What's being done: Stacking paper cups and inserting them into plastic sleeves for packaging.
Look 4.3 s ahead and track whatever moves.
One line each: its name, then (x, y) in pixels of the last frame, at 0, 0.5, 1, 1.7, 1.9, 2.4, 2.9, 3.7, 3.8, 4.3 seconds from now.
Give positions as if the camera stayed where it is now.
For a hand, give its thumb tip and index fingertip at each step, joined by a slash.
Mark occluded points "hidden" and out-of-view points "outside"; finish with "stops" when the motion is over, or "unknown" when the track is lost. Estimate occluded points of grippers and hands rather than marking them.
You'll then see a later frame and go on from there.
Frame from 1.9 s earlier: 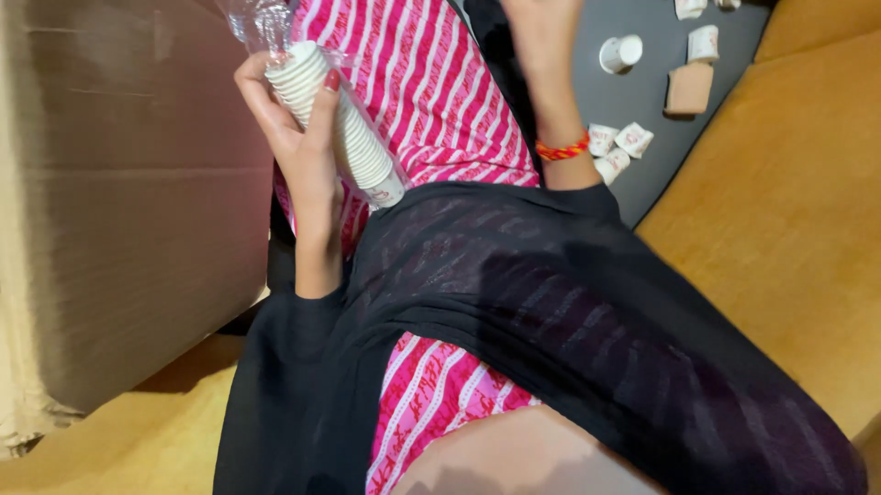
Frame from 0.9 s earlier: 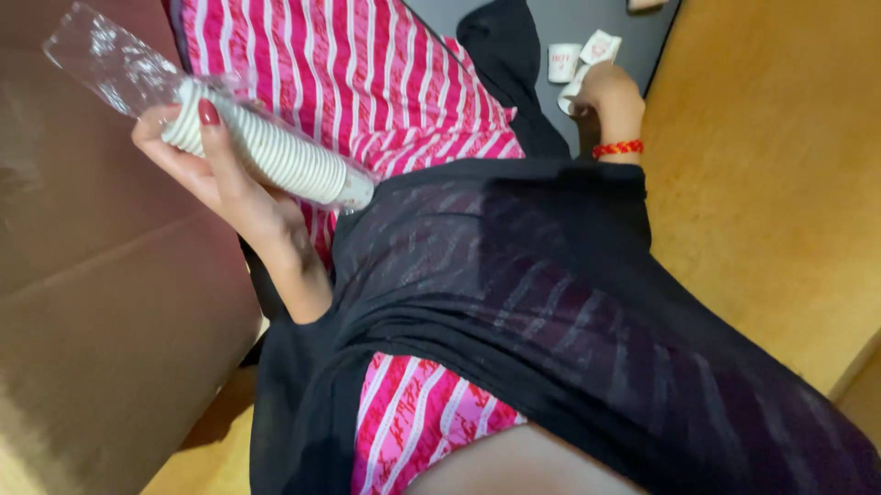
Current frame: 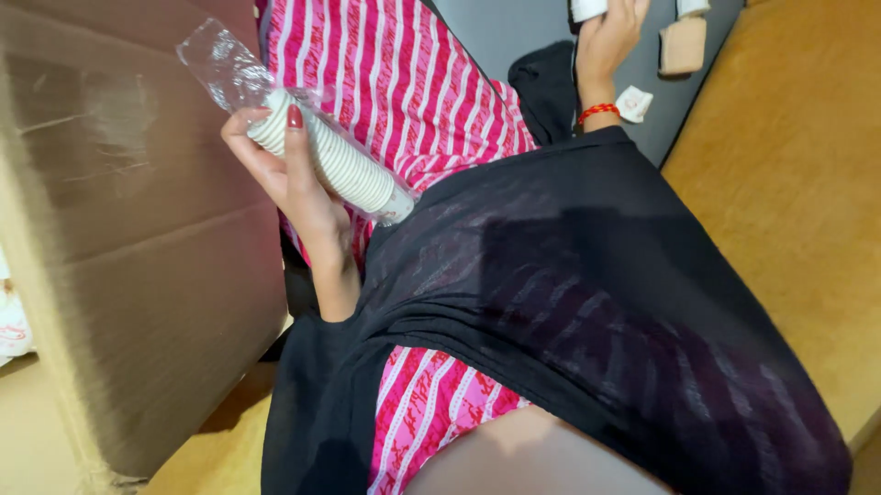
stack of paper cups in a clear sleeve: (330, 155) (321, 159) (330, 158) (263, 169) (276, 155) (270, 144) (269, 134) (236, 134) (242, 146) (244, 148)
left hand: (292, 116)/(261, 113) (289, 122)/(251, 114) (338, 134)/(286, 111) (327, 152)/(204, 149) (328, 150)/(191, 133) (311, 140)/(246, 106) (309, 132)/(220, 81) (304, 120)/(222, 96) (306, 117)/(222, 98) (298, 113)/(222, 92)

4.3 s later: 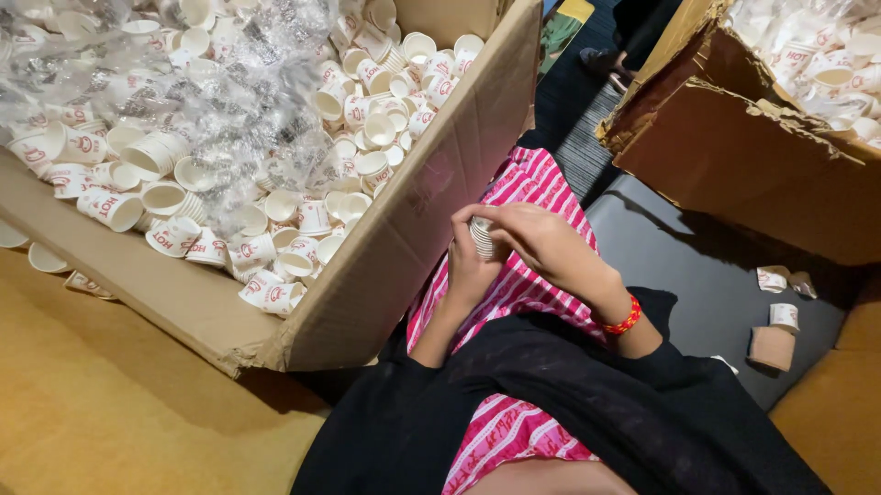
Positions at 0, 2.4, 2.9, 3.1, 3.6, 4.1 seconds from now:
bunch of nested paper cups: hidden hidden hidden hidden (199, 196) (197, 155)
left hand: (510, 237)/(479, 207) (229, 271)/(196, 246) (233, 260)/(194, 234) (230, 260)/(192, 233) (243, 264)/(161, 228) (241, 276)/(183, 252)

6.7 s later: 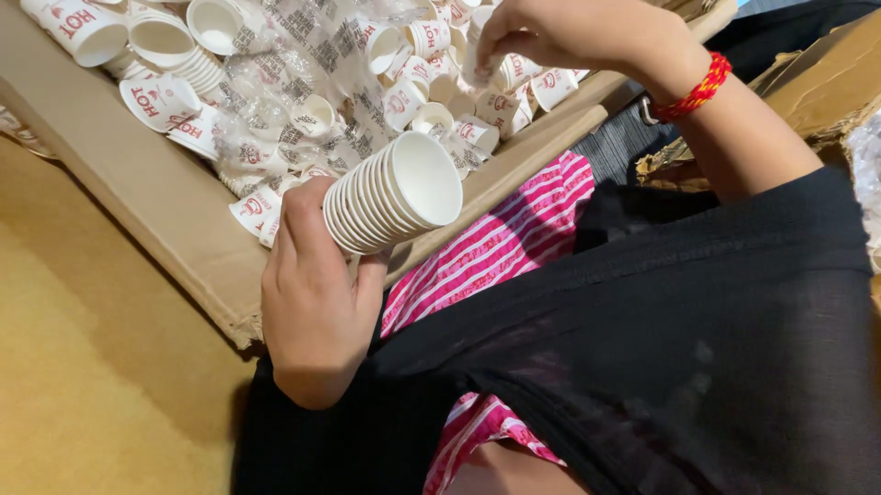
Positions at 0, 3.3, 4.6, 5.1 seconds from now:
stack of white paper cups: (385, 197) (389, 156) (386, 154) (395, 156)
white paper cup with red print: hidden (528, 51) (432, 123) (441, 131)
left hand: (371, 246)/(327, 175) (356, 233)/(306, 164) (370, 218)/(305, 157) (376, 219)/(313, 155)
right hand: (495, 46)/(487, 50) (574, 5)/(491, 16) unknown

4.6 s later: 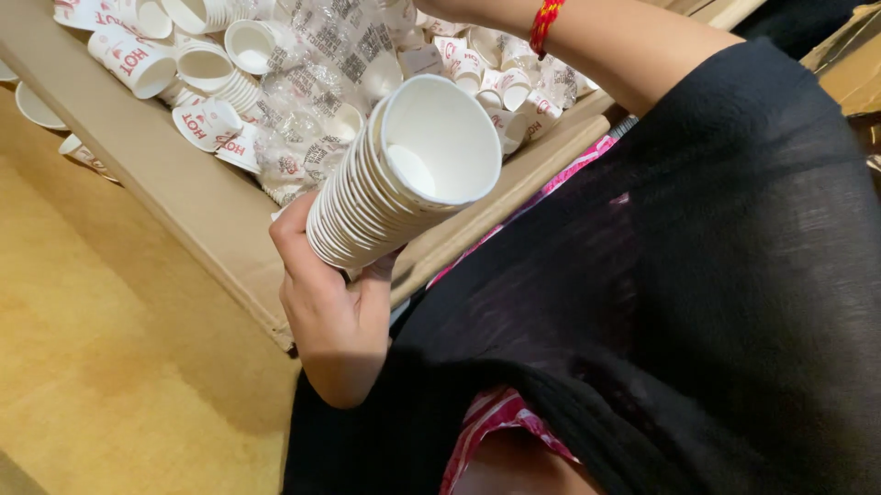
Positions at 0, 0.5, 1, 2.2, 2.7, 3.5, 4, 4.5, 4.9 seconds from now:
stack of white paper cups: (392, 179) (402, 179) (373, 201) (587, 252) (581, 254) (573, 255) (577, 257) (569, 248) (576, 249)
clear printed plastic sleeve: hidden hidden hidden hidden (387, 153) (647, 240) (631, 278) (629, 263) (632, 262)
white paper cup with red print: (434, 144) (445, 151) (400, 160) hidden hidden hidden hidden hidden hidden
left hand: (382, 240)/(316, 190) (389, 240)/(323, 187) (382, 262)/(320, 211) (604, 249)/(594, 231) (595, 245)/(576, 217) (593, 268)/(579, 238) (602, 255)/(598, 238) (595, 245)/(587, 230) (602, 251)/(591, 229)

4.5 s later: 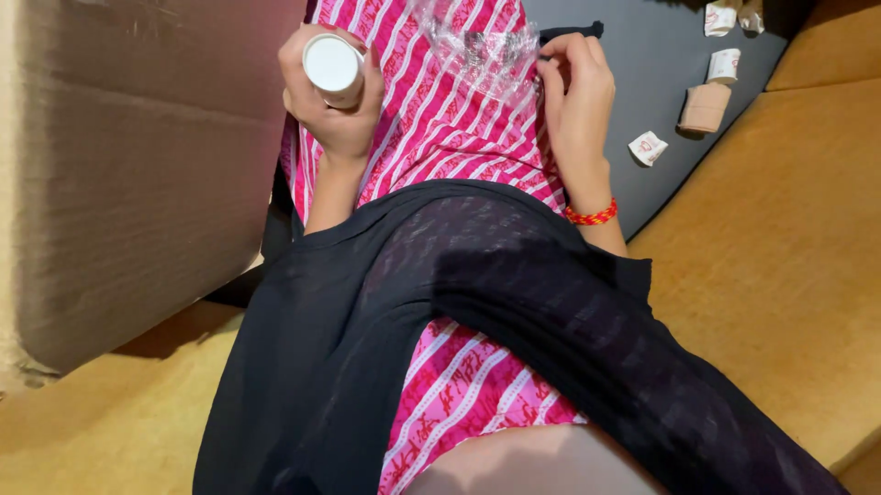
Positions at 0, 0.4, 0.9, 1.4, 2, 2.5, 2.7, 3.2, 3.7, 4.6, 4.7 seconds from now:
stack of white paper cups: (336, 71) (340, 67) (340, 63) (339, 64) (351, 60) (349, 53) (348, 53) (349, 55) (353, 57) (357, 62) (359, 64)
clear printed plastic sleeve: (479, 49) (482, 45) (486, 39) (479, 44) (496, 83) (503, 83) (499, 79) (495, 82) (491, 86) (480, 95) (480, 94)
left hand: (374, 49)/(330, 33) (383, 50)/(331, 28) (385, 48)/(329, 25) (384, 49)/(326, 26) (391, 47)/(334, 22) (392, 41)/(333, 15) (392, 42)/(335, 17) (394, 42)/(338, 19) (394, 44)/(339, 20) (398, 47)/(344, 26) (401, 51)/(347, 28)
right hand: (537, 70)/(547, 65) (502, 86)/(518, 85) (505, 89)/(515, 53) (530, 53)/(527, 50) (536, 22)/(540, 13) (529, 40)/(527, 32) (511, 61)/(535, 35) (506, 66)/(537, 55) (526, 52)/(540, 41) (492, 44)/(515, 6) (491, 44)/outside

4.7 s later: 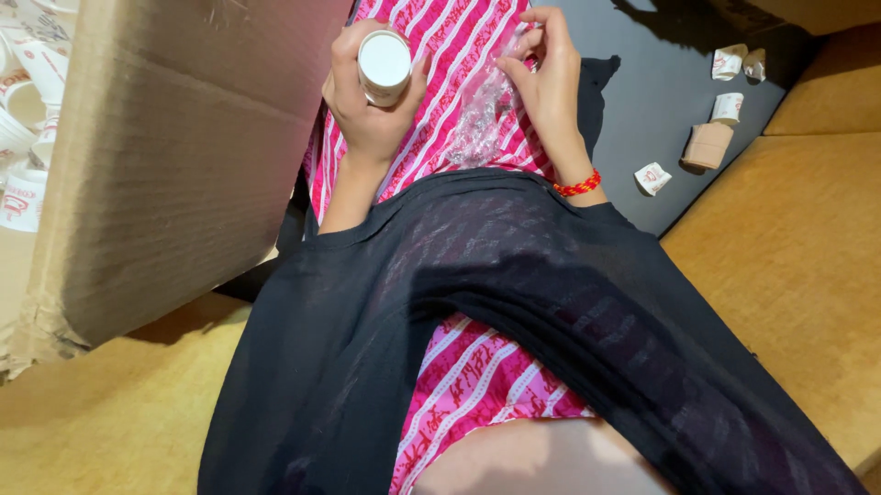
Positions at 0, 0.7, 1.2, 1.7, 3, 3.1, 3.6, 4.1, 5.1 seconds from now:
stack of white paper cups: (384, 67) (363, 48) (384, 77) (403, 90) (370, 72) (369, 73) (392, 69) (380, 67) (424, 75)
clear printed plastic sleeve: (485, 107) (493, 103) (474, 126) outside (452, 5) (455, 5) (430, 94) (400, 30) (438, 67)
left hand: (425, 58)/(378, 30) (406, 42)/(369, 13) (417, 75)/(380, 46) (438, 88)/(422, 66) (313, 65)/(373, 50) (286, 48)/(366, 46) (323, 29)/(341, 12) (316, 28)/(325, 22) (393, 78)/(389, 83)
right hand: (499, 61)/(526, 20) (533, 79)/(551, 55) (517, 88)/(531, 86) (538, 19)/(567, 15) (384, 32)/(368, 8) (381, 21)/(374, 10) outside (406, 40)/(410, 16) (449, 92)/(441, 86)

